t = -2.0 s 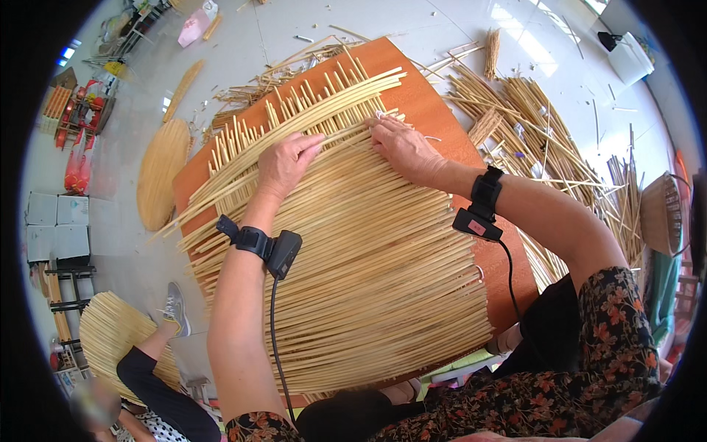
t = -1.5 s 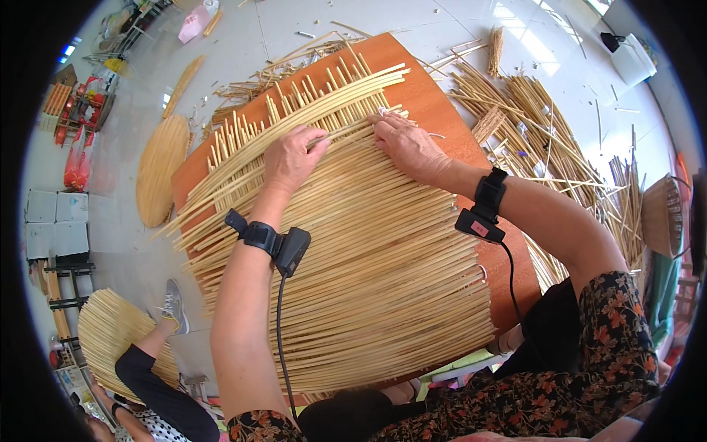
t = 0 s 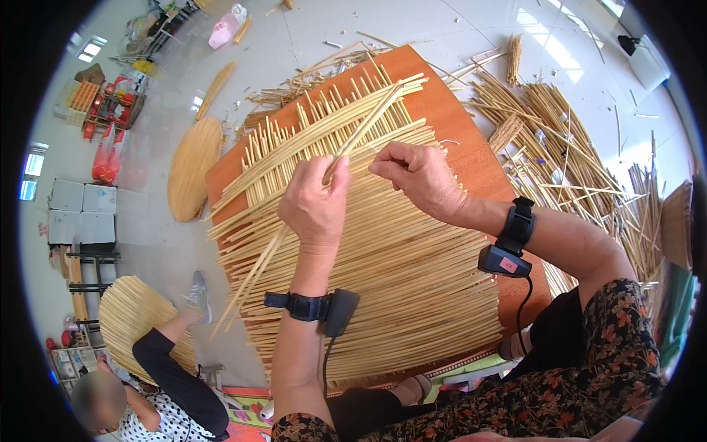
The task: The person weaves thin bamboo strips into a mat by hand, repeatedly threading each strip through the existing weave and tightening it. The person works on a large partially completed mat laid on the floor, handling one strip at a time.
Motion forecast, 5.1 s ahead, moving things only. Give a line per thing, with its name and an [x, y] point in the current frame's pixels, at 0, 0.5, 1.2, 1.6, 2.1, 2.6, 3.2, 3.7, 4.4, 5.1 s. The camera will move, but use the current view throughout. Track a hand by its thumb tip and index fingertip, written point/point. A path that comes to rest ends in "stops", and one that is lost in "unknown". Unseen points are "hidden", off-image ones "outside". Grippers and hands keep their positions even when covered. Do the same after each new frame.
pair of thin bamboo strips: [314, 192] [314, 193] [317, 193] [317, 194] [319, 195] [327, 196] [328, 196] [336, 198] [340, 196] [343, 198]
thin white twine: [371, 157] [372, 153] [373, 151] [372, 152] [372, 152] [377, 158] [377, 165] [387, 177] [389, 181] [390, 183]
left hand: [343, 160]/[332, 166] [341, 158]/[333, 161] [342, 160]/[334, 163] [345, 161]/[337, 165] [346, 163]/[339, 167] [356, 168]/[347, 170] [356, 164]/[345, 170] [364, 164]/[353, 175] [370, 166]/[359, 171] [376, 168]/[365, 179]
right hand: [376, 166]/[380, 169] [376, 171]/[376, 171] [378, 172]/[376, 172] [378, 173]/[377, 173] [380, 173]/[378, 173] [383, 170]/[382, 173] [381, 166]/[379, 174] [385, 165]/[384, 169] [380, 159]/[380, 174] [377, 146]/[377, 169]

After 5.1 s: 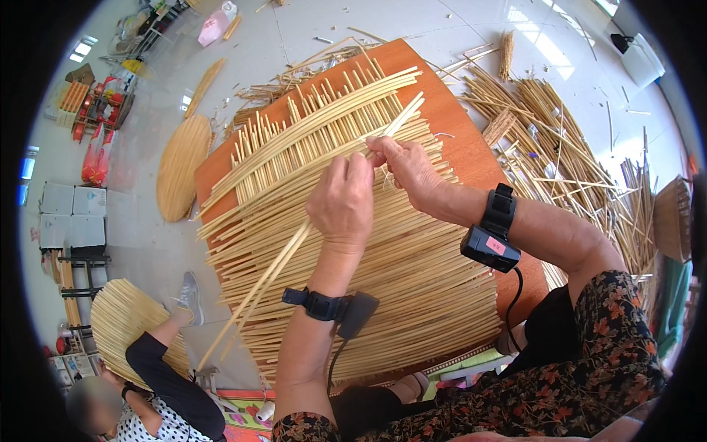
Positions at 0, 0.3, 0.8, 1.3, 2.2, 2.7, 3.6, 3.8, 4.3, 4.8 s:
pair of thin bamboo strips: [337, 192] [339, 193] [326, 184] [313, 171] [310, 144] [304, 150] [311, 150] [312, 151] [312, 151] hidden
thin white twine: [384, 177] [383, 178] [384, 173] [384, 167] [370, 131] [360, 108] [364, 109] [364, 111] [363, 125] [381, 101]
left hand: [371, 161]/[360, 173] [373, 164]/[362, 174] [364, 158]/[353, 160] [356, 149]/[345, 150] [360, 127]/[347, 128] [351, 138]/[340, 136] [349, 138]/[349, 132] [356, 138]/[358, 127] [361, 149]/[359, 135] [364, 154]/[359, 134]
right hand: [371, 139]/[371, 163] [372, 142]/[368, 158] [380, 137]/[383, 127] [355, 138]/[358, 134] [341, 54]/[348, 65] [348, 66]/[347, 68] [367, 102]/[373, 102] [360, 98]/[369, 106] [355, 86]/[357, 100] [395, 64]/[396, 71]

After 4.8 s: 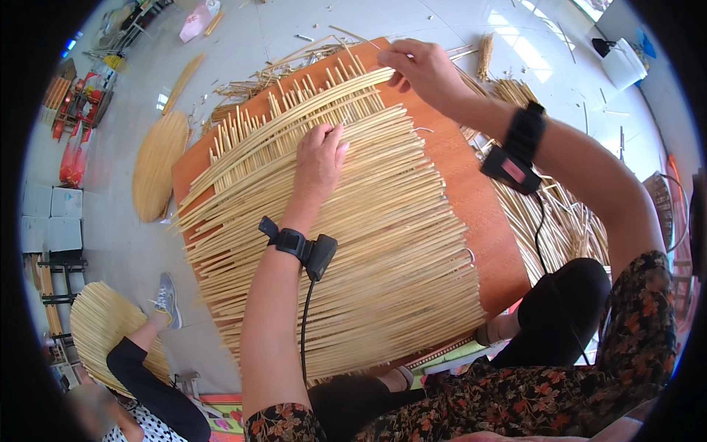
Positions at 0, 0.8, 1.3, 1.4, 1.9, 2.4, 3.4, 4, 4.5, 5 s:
thin white twine: [366, 94] [387, 163] [387, 163] [387, 163] [388, 166] [388, 163] [392, 182] [404, 178] [415, 175] [415, 175]
pair of thin bamboo strips: hidden hidden hidden [284, 120] [285, 124] [273, 113] [349, 291] [394, 372] [250, 157] [283, 126]
left hand: [345, 147]/[341, 128] [358, 155]/[333, 125] [303, 124]/[301, 118] [298, 124]/[298, 118] [300, 130]/[301, 127] [288, 117]/[288, 109] [329, 274]/[331, 261] [345, 325]/[346, 315] [282, 132]/[279, 129] [300, 126]/[298, 124]
right hand: [382, 59]/[381, 66] [418, 190]/[416, 186] [410, 189]/[410, 190] [410, 190]/[411, 191] [411, 188]/[411, 186] [415, 183]/[414, 184] [396, 211]/[392, 205] [401, 247]/[387, 244] [411, 302]/[399, 296] [442, 308]/[432, 295]

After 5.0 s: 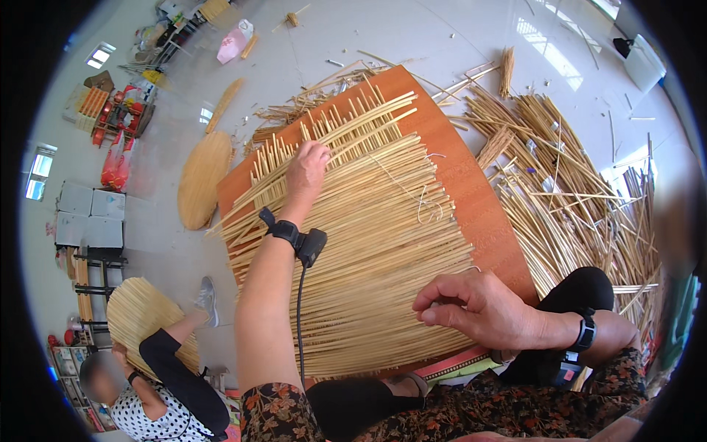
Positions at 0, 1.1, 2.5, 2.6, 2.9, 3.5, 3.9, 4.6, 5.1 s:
pair of thin bamboo strips: hidden [245, 98] [308, 325] [301, 356] [377, 361] [392, 397] [372, 357] [348, 231] [328, 255]
left hand: [325, 156]/[324, 154] [253, 94]/[246, 99] [333, 346]/[330, 315] [348, 356]/[344, 329] [404, 367]/[401, 350] [416, 399]/[424, 381] [365, 362]/[378, 345] [391, 296]/[381, 267] [291, 270]/[311, 257]
right hand: [426, 318]/[420, 307] [424, 326]/[423, 312] [444, 308]/[439, 293] [452, 305]/[448, 290] [471, 256]/[464, 252] [445, 310]/[424, 306] [467, 245]/[448, 246] [503, 167]/[492, 173] [496, 167]/[489, 171]

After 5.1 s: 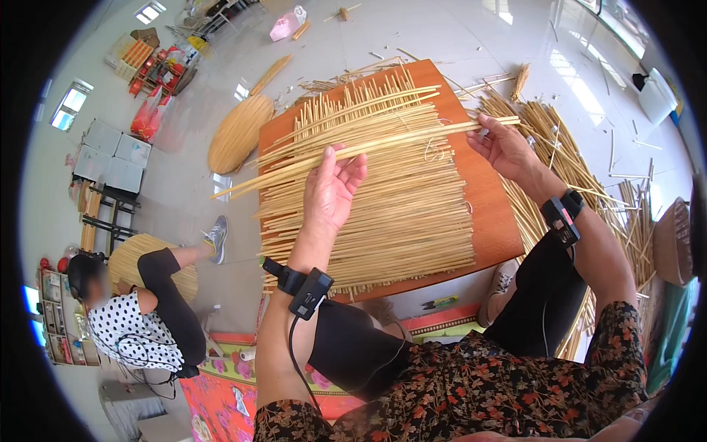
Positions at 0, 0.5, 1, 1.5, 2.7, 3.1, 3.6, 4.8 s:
pair of thin bamboo strips: [356, 150] [349, 152] [349, 145] [348, 142] [352, 145] [346, 142] [384, 78] [371, 118]
left hand: [329, 149]/[344, 148] [351, 144]/[360, 142] [335, 138]/[352, 136] [335, 137]/[350, 138] [341, 138]/[349, 140] [339, 139]/[347, 135] [196, 92]/[190, 45] [421, 170]/[422, 163]
right hand: [482, 115]/[477, 119] [477, 118]/[475, 122] [482, 115]/[480, 120] [484, 115]/[483, 120] [483, 116]/[481, 120] [484, 109]/[483, 113] [495, 90]/[492, 92] [495, 101]/[490, 108]

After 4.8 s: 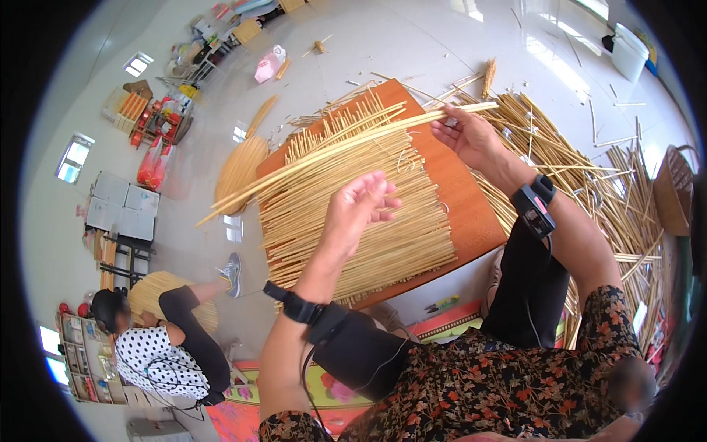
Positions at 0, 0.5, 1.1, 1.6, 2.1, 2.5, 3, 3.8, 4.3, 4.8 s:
pair of thin bamboo strips: [337, 147] [333, 172] [327, 172] [325, 171] [326, 169] [325, 170] [327, 169] [318, 178] [309, 178] [316, 169]
left hand: [378, 184]/[383, 178] [315, 172]/[327, 170] [312, 173]/[318, 172] [312, 174]/[316, 170] [312, 172]/[316, 169] [312, 173]/[318, 171] [316, 173]/[320, 171] [318, 172]/[320, 168] [297, 175]/[308, 173] [288, 177]/[301, 175]
right hand: [444, 106]/[441, 113] [446, 117]/[443, 123] [423, 120]/[421, 129] [386, 128]/[381, 137] [398, 126]/[393, 134] [397, 123]/[393, 129] [397, 123]/[398, 128] [403, 120]/[400, 127] [427, 113]/[423, 117] [413, 114]/[412, 121]

